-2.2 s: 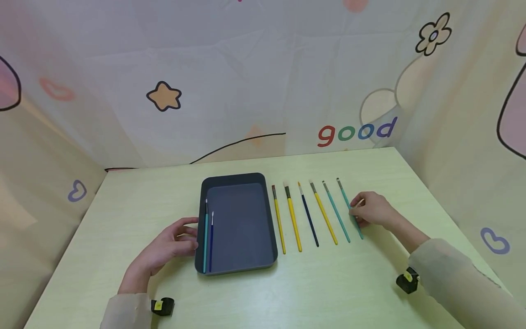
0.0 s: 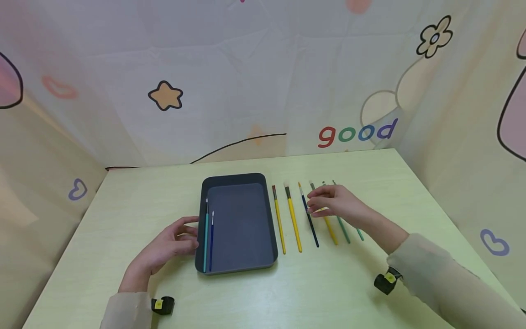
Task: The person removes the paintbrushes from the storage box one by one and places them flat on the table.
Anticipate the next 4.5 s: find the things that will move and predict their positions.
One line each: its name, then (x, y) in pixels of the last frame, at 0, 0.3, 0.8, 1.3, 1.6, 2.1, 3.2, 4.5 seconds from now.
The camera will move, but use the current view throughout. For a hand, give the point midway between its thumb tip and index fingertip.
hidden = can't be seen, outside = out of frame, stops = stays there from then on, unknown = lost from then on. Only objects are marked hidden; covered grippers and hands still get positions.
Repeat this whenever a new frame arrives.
right hand: (309, 196) (297, 197) (272, 200) (246, 213) (236, 224) (220, 226) (209, 226) (217, 226)

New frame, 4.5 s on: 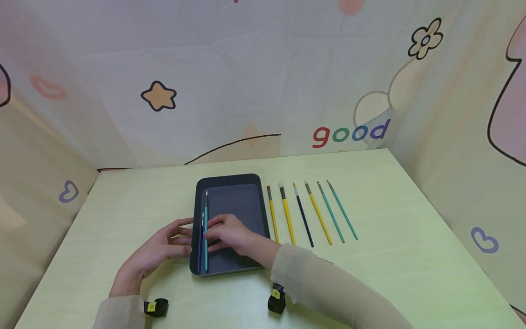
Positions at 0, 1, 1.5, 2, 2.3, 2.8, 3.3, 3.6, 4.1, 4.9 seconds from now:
teal paintbrush: (206, 229) (238, 220) (256, 216) (271, 220) (278, 219) (297, 210) (317, 202) (327, 198) (340, 199) (349, 203)
right hand: (211, 227) (241, 215) (259, 214) (273, 219) (280, 217) (297, 207) (314, 200) (324, 197) (335, 197) (344, 200)

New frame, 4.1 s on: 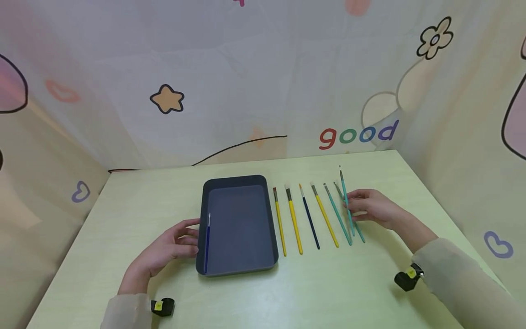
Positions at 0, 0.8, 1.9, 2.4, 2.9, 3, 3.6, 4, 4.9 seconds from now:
teal paintbrush: (347, 201) (356, 205) (363, 209) stops
right hand: (341, 199) (351, 202) (358, 207) (358, 207) (359, 207) (359, 207) (357, 206) (351, 198) (303, 197)

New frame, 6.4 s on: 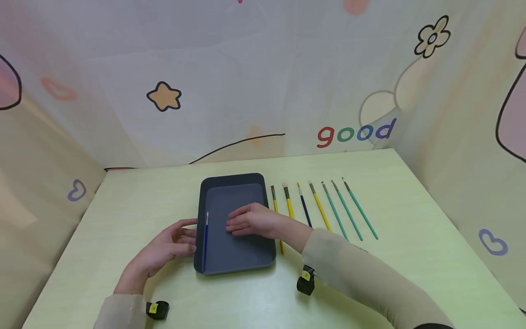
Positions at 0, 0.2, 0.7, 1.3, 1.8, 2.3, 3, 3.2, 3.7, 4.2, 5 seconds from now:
small blue-purple paintbrush: (205, 242) (205, 242) (205, 242) (204, 242) (204, 243) (203, 241) (206, 241) (210, 240) (220, 233) (229, 230) (258, 222)
right hand: (236, 216) (231, 214) (224, 210) (215, 215) (210, 221) (209, 227) (210, 226) (213, 225) (222, 217) (231, 217) (258, 210)

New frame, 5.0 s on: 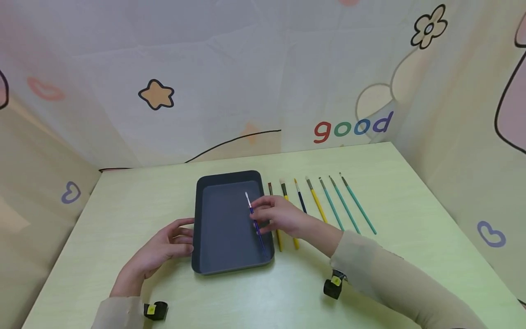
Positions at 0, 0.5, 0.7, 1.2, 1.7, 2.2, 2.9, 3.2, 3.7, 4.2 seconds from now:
small blue-purple paintbrush: (255, 220) (285, 226) (294, 225) (317, 220) (339, 211) (356, 202) (369, 203) stops
right hand: (255, 208) (281, 207) (289, 207) (310, 201) (331, 194) (348, 188) (358, 189) stops

